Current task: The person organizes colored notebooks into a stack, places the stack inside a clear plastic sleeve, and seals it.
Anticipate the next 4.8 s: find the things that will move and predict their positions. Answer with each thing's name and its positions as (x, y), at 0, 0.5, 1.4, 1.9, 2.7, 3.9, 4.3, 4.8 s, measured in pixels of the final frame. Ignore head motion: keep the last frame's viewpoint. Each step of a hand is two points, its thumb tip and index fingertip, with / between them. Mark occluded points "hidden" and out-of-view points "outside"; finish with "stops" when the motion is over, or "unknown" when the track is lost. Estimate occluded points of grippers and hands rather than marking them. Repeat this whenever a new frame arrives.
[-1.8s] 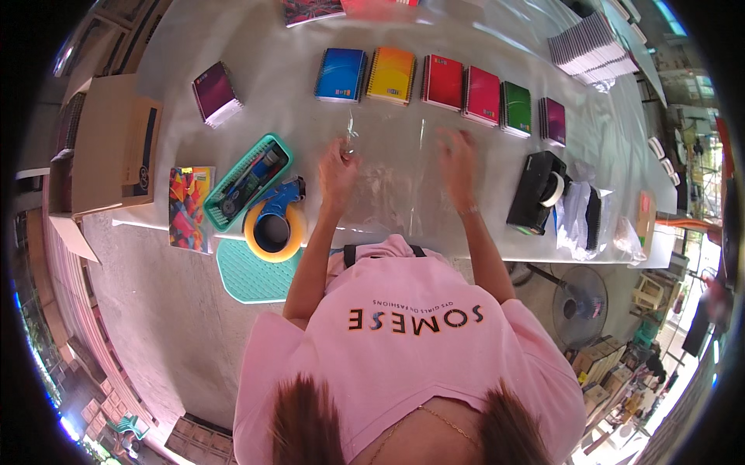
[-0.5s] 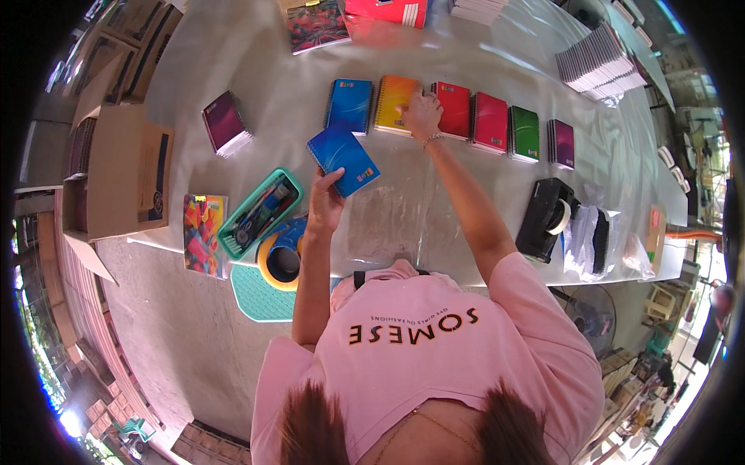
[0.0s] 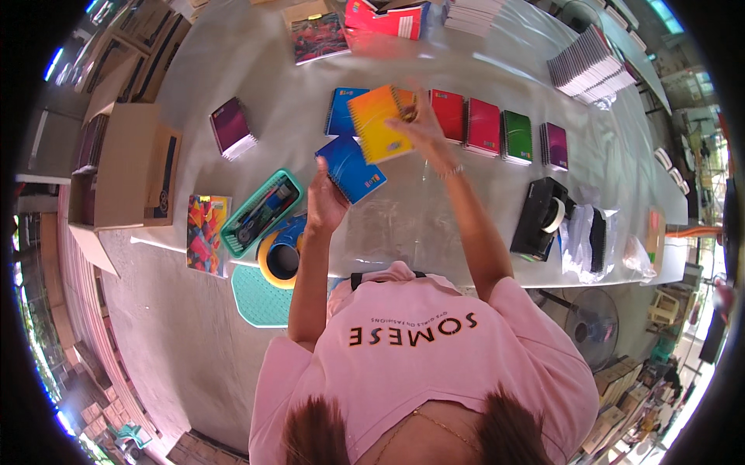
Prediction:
blue spiral notebook: (350, 170) (370, 158) (373, 174) (390, 161) (405, 157) hidden hidden hidden
yellow spiral notebook: (381, 123) (385, 189) (395, 211) (416, 200) (435, 199) hidden hidden hidden
pink spiral notebook: (483, 124) (483, 124) (483, 124) (482, 121) (470, 165) (398, 181) hidden hidden
green spiral notebook: (517, 136) (517, 136) (517, 136) (517, 136) (517, 136) (425, 183) (415, 188) (411, 203)
red spiral notebook: (447, 114) (447, 114) (447, 114) (447, 114) (447, 114) (447, 114) (447, 114) (438, 170)
left hand: (335, 161)/(344, 153) (380, 181)/(375, 173) (385, 204)/(382, 187) (403, 190)/(399, 181) (413, 183)/(419, 173) (406, 182)/(415, 169) (407, 182)/(415, 176) (413, 180)/(426, 172)
right hand: (387, 125)/(407, 83) (435, 140)/(439, 105) (476, 123)/(497, 105) (469, 120)/(504, 105) (458, 163)/(463, 134) (441, 176)/(451, 162) (446, 136)/(442, 115) (461, 211)/(448, 197)

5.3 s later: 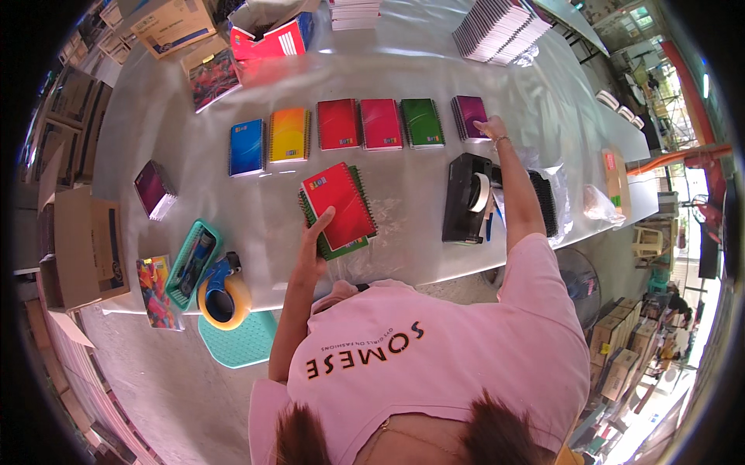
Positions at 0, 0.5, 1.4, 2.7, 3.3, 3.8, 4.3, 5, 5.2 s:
blue spiral notebook: hidden hidden hidden (338, 258) (336, 258) (338, 258) (340, 258) (341, 237) (337, 221)
purple spiral notebook: (470, 117) (428, 120) (331, 258) (332, 225) (329, 229) (332, 227) (335, 226) (332, 198) hidden
left hand: (332, 210)/(330, 198) (323, 205)/(319, 193) (300, 240)/(329, 243) (337, 261)/(315, 221) (329, 254)/(317, 223) (343, 266)/(319, 226) (336, 264)/(313, 223) (331, 247)/(311, 215) (327, 224)/(321, 209)
right hand: (474, 121)/(484, 124) (430, 130)/(439, 112) (351, 277)/(347, 252) (345, 261)/(346, 216) (350, 266)/(359, 207) (326, 283)/(314, 231) (345, 260)/(347, 219) (348, 247)/(354, 215) (348, 228)/(346, 215)

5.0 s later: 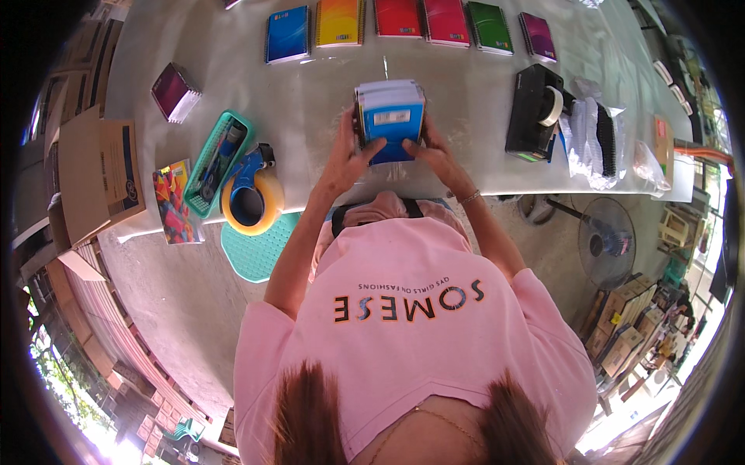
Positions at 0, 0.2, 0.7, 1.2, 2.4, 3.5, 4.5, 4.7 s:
blue spiral notebook: (392, 131) (388, 114) (387, 110) (349, 141) (384, 112) stops
left hand: (382, 140)/(358, 105) (379, 113)/(369, 101) (379, 112)/(371, 101) (343, 148)/(363, 117) (378, 111)/(359, 99) (324, 129)/(304, 123) (326, 124)/(324, 118) (329, 111)/(329, 107)
right hand: (402, 141)/(409, 108) (404, 119)/(399, 108) (398, 119)/(406, 104) (368, 158)/(395, 108) (396, 119)/(402, 108) (460, 131)/(469, 125) (455, 129)/(460, 129) (446, 118)/(452, 116)

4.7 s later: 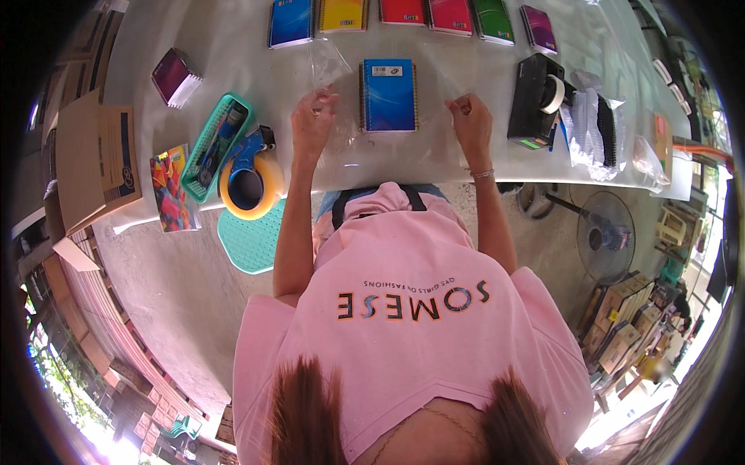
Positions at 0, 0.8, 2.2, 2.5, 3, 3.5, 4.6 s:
left hand: (334, 94)/(334, 90) (374, 76)/(365, 81) (398, 127)/(398, 73) (396, 120)/(393, 68) (383, 106)/(382, 80) (383, 105)/(382, 79) (388, 110)/(374, 77)
right hand: (450, 105)/(457, 103) (416, 84)/(415, 87) (412, 92)/(405, 82) (399, 112)/(399, 78) (482, 101)/(496, 84) (552, 138)/(547, 139) (389, 92)/(416, 90)

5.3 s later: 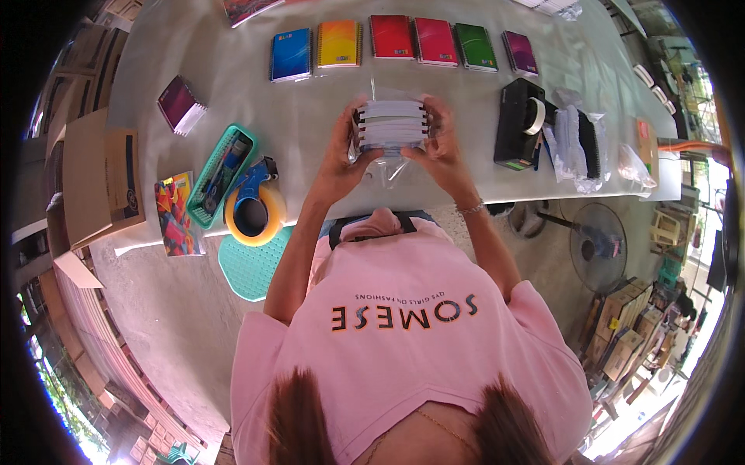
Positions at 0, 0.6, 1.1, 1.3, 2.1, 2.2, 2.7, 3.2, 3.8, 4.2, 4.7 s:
blue spiral notebook: (391, 149) (383, 154) (378, 151) (376, 151) (379, 153) (383, 153) (382, 150) (383, 154) (376, 152) (387, 144) (404, 131)
clear plastic wrapping sheet: (390, 136) (383, 131) (377, 133) (377, 132) (378, 136) (382, 137) (380, 135) (382, 135) (384, 135) (388, 127) (402, 109)
left hand: (381, 153)/(359, 100) (371, 149)/(372, 131) (373, 125)/(371, 104) (370, 124)/(373, 108) (374, 146)/(382, 133) (378, 145)/(384, 135) (370, 147)/(377, 142) (368, 151)/(377, 149) (375, 153)/(395, 127) (397, 153)/(405, 108) (373, 141)/(356, 84)
right hand: (399, 152)/(422, 98) (392, 151)/(391, 129) (393, 128)/(390, 102) (391, 138)/(389, 112) (526, 140)/(532, 141) (538, 146)/(535, 151) (533, 162)/(528, 166) (444, 150)/(437, 155) (395, 136)/(396, 150) (384, 160)/(390, 174) (411, 140)/(423, 93)

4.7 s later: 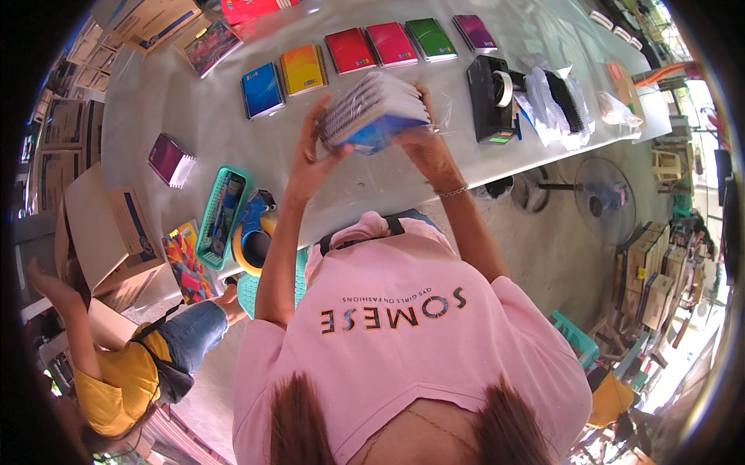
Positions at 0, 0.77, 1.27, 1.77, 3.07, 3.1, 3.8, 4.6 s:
blue spiral notebook: (382, 134) (377, 154) (374, 156) (374, 154) (382, 152) (382, 152) (376, 153) hidden
clear plastic wrapping sheet: (375, 114) (370, 134) (366, 135) (367, 136) (376, 137) stops
left hand: (356, 150)/(327, 101) (364, 160)/(330, 110) (359, 157)/(357, 139) (360, 136)/(348, 115) (374, 152)/(374, 146) (373, 152)/(373, 147) (365, 160)/(371, 156) (373, 164)/(381, 124)
right hand: (391, 140)/(390, 93) (415, 108)/(414, 82) (381, 159)/(371, 135) (373, 129)/(368, 116) (514, 120)/(511, 126) (515, 122)/(512, 127) (408, 149)/(406, 156) (383, 152)/(390, 160)

